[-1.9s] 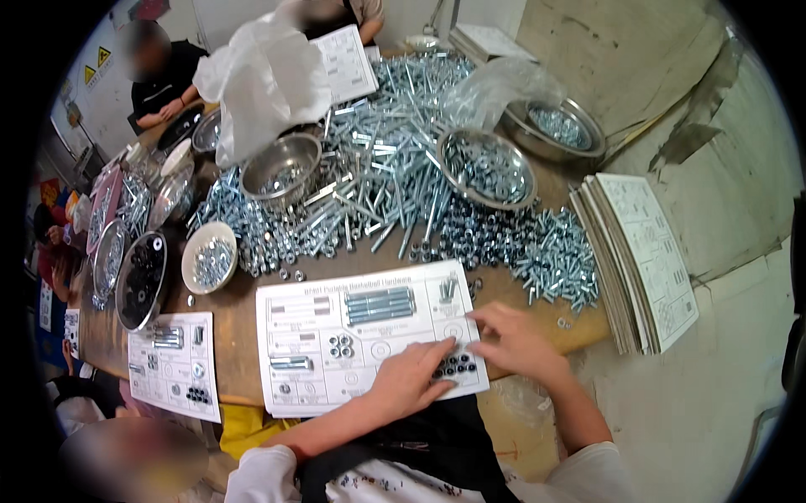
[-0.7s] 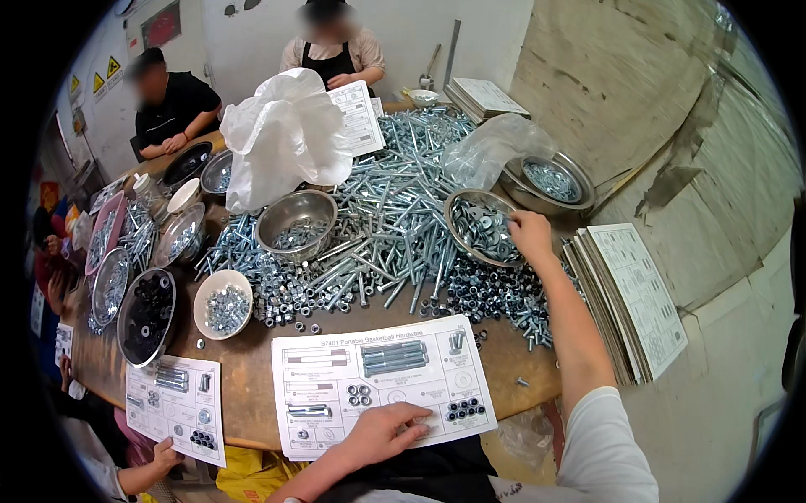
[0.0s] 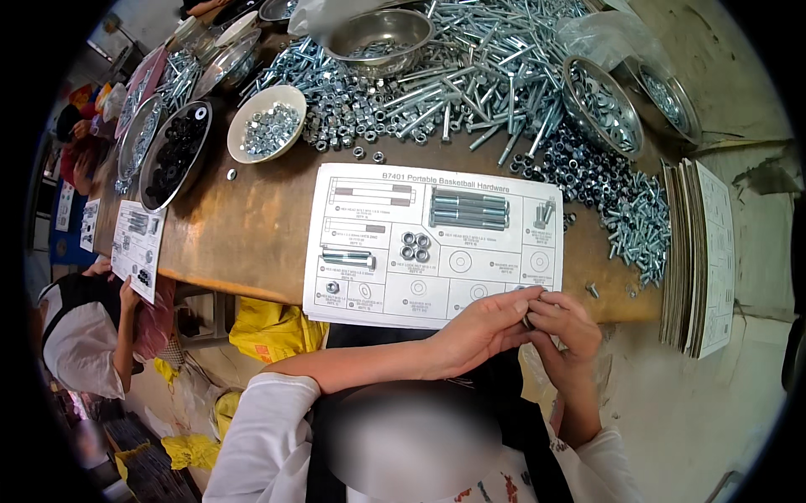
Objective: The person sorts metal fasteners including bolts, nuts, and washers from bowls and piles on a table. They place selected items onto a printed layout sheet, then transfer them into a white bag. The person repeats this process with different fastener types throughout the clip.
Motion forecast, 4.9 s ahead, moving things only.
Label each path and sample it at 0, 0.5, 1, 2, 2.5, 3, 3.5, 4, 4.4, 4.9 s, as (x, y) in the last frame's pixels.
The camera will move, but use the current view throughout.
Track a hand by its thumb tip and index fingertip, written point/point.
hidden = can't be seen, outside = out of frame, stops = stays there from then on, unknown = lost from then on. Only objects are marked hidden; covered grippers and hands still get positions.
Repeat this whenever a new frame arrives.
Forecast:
stack of large silver washers: (528, 321) (539, 260) stops
small stack of medium silver washers: hidden hidden hidden hidden hidden hidden hidden (495, 99) (504, 194) (489, 242)
left hand: (522, 300)/(542, 290) (531, 362)/(547, 366) (532, 268)/(537, 245) (531, 229)/(522, 224) (469, 108)/(472, 106) (391, 68)/(384, 58) (366, 46)/(378, 33) (484, 108)/(487, 84) (483, 185)/(503, 179) (477, 220)/(500, 243)
right hand: (529, 329)/(536, 318) (544, 273)/(550, 265) (564, 216)/(564, 204) (550, 208)/(549, 202) (607, 218)/(609, 207) (605, 236)/(605, 231) (608, 234)/(606, 229) (563, 185)/(572, 160) (512, 208)/(516, 183) (495, 253)/(507, 198)

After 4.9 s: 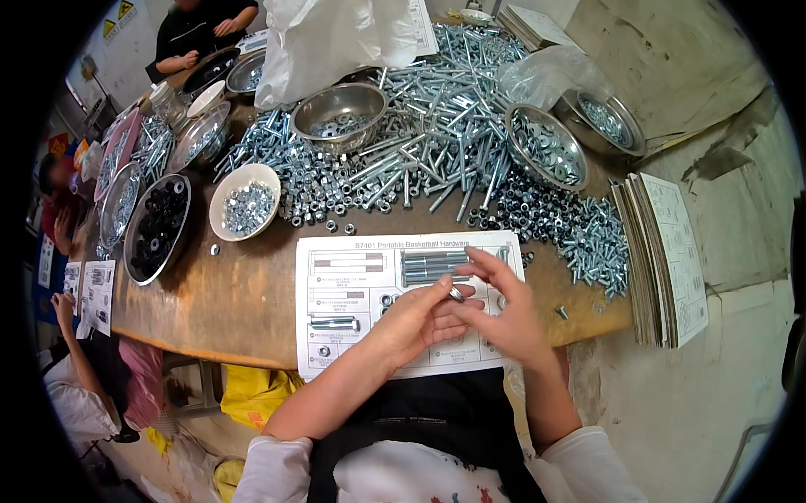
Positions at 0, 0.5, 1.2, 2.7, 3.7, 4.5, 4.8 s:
white bowl of small washers: (244, 202) (244, 202) (244, 202) (226, 152) (388, 220) (267, 143) (246, 157)
small stack of medium silver washers: (456, 294) (463, 331) (454, 340) stops
left hand: (444, 276)/(467, 292) (459, 308)/(482, 319) (470, 402)/(483, 400) (207, 182)/(213, 170) (264, 147)/(250, 150) (335, 179)/(320, 156) (306, 217)/(279, 198)
right hand: (463, 302)/(467, 254) (468, 335)/(462, 298) (463, 345)/(458, 330) (474, 278)/(472, 273) (417, 243)/(409, 239) (300, 145)/(292, 162) (267, 153)/(262, 173)

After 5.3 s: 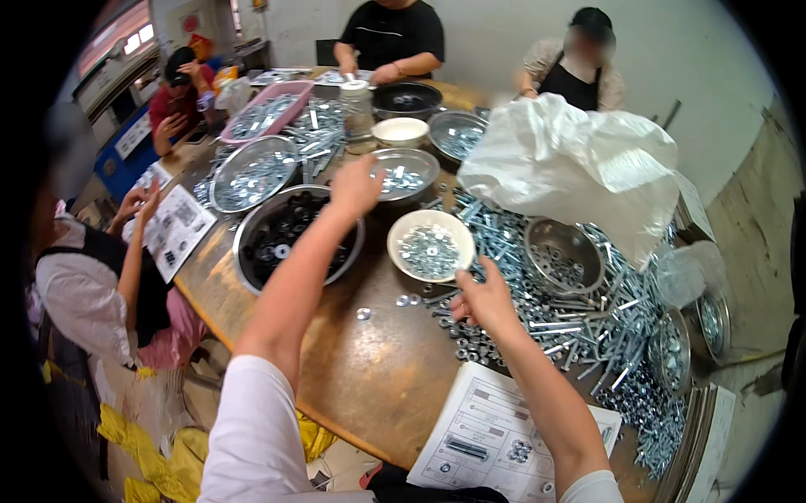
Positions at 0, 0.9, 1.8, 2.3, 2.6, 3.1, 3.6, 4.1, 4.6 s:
left hand: (383, 172)/(372, 161) (409, 169)/(405, 173) (355, 336)/(356, 322) (372, 347)/(369, 331) (367, 347)/(363, 335) (371, 348)/(369, 338) (359, 332)/(357, 311) (361, 311)/(360, 310) (362, 335)/(358, 327)
right hand: (461, 273)/(475, 262) (575, 428)/(570, 417) (405, 329)/(402, 319) (387, 333)/(392, 334) (380, 339)/(382, 329) (384, 347)/(383, 334) (389, 347)/(387, 334) (421, 336)/(418, 325) (405, 351)/(405, 340)

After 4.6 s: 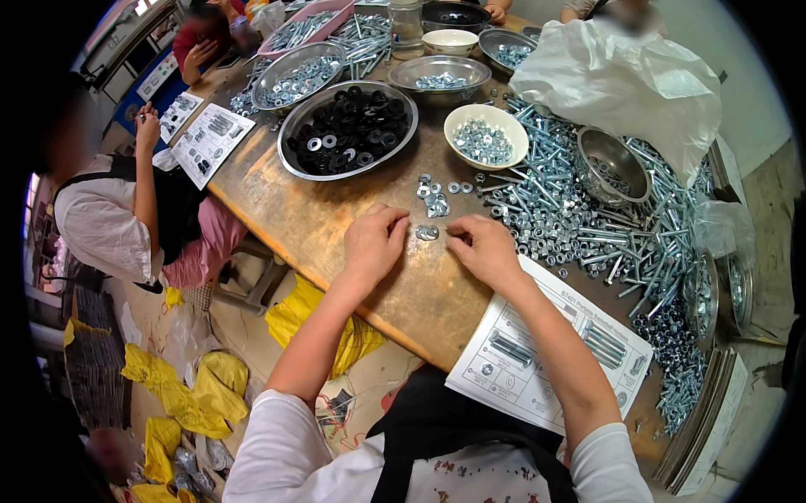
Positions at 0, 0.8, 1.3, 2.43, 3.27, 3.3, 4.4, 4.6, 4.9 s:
printed hardware layout sheet: (552, 348) (552, 348) (552, 348) (552, 348) (560, 365) (558, 364) (428, 315) (378, 292) (332, 257)
stack of large silver washers: hidden hidden hidden (622, 402) (627, 401) (624, 401) (513, 357) (458, 333) (391, 295)
small stack of medium silver washers: (582, 410) (582, 410) (582, 410) (582, 410) (579, 408) (577, 408) (445, 362) (387, 335) (327, 290)
thick stack of small silver washers: (427, 233) (426, 234) (436, 236) (511, 378) (512, 379) (509, 379) (351, 326) (301, 298) (257, 249)
pair of short silver bolts: hidden hidden hidden (639, 370) (645, 367) (643, 367) (535, 315) (481, 290) (418, 257)
left hand: (407, 220)/(404, 213) (418, 239)/(416, 231) (424, 240)/(425, 232) (492, 377)/(500, 364) (432, 367)/(432, 359) (433, 369)/(432, 360) (301, 311)/(300, 307) (260, 286)/(264, 280) (226, 242)/(225, 231)
right hand: (451, 240)/(451, 230) (434, 241)/(434, 227) (438, 243)/(434, 227) (506, 387)/(512, 371) (653, 357)/(653, 348) (651, 358)/(650, 349) (558, 297)/(556, 289) (511, 283)/(511, 266) (446, 265)/(444, 247)

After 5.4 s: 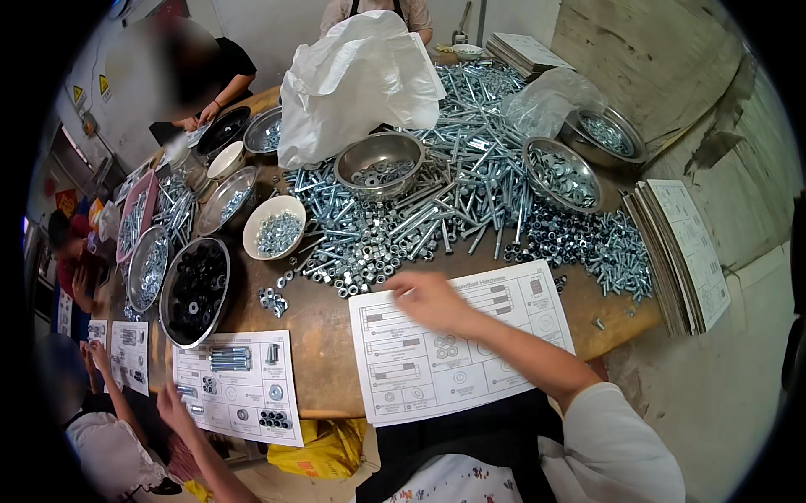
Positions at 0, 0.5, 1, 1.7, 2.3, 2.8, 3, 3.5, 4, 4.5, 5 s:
bunch of long silver bolts: hidden hidden (486, 219) (472, 306) (484, 308) (481, 310) (478, 312) (464, 311) (475, 305) stops
left hand: (167, 383)/(171, 379) (409, 223)/(408, 219) (401, 228)/(398, 220) (430, 257)/(426, 247) (468, 320)/(464, 313) (468, 303)/(462, 296) (457, 298)/(456, 297) (464, 327)/(451, 293) (480, 324)/(464, 289) (480, 322)/(466, 291) (469, 328)/(461, 294)
right hand: (396, 303)/(385, 290) (459, 220)/(461, 215) (499, 230)/(500, 227) (496, 296)/(494, 295) (510, 241)/(504, 237) (487, 239)/(483, 236) (476, 246)/(470, 241) (482, 300)/(477, 296) (500, 330)/(494, 291) (503, 333)/(510, 287) (509, 313)/(514, 265)

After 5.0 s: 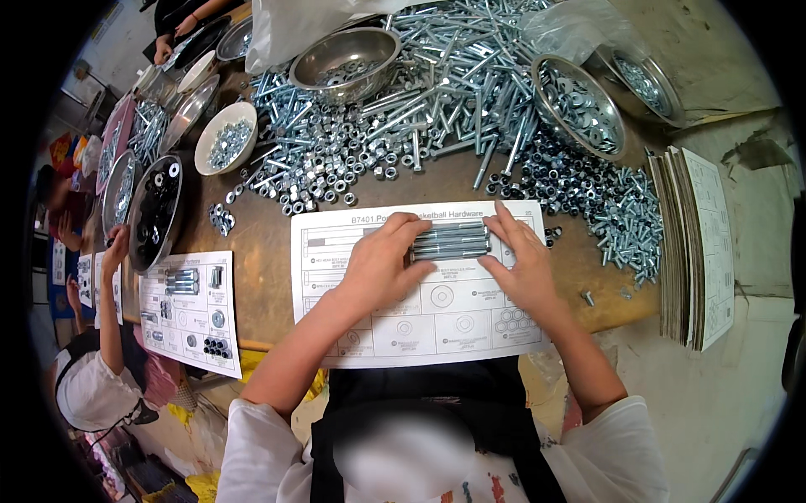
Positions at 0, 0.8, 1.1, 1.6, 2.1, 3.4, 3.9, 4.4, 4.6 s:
bunch of long silver bolts: (450, 240) (444, 242) (433, 238) (427, 239) stops
left hand: (430, 269)/(426, 224) (416, 268)/(418, 229) (414, 268)/(414, 227) (586, 263)/(600, 257) (592, 266)/(596, 257) (510, 248)/(504, 237) (540, 250)/(546, 230) (548, 256)/(540, 249) (549, 258)/(542, 250)
right hand: (484, 258)/(499, 201) (478, 259)/(479, 216) (482, 266)/(486, 224) (577, 302)/(582, 287) (575, 305)/(578, 292) (526, 222)/(523, 216) (559, 247)/(559, 226) (569, 246)/(574, 237) (568, 217)/(571, 210)

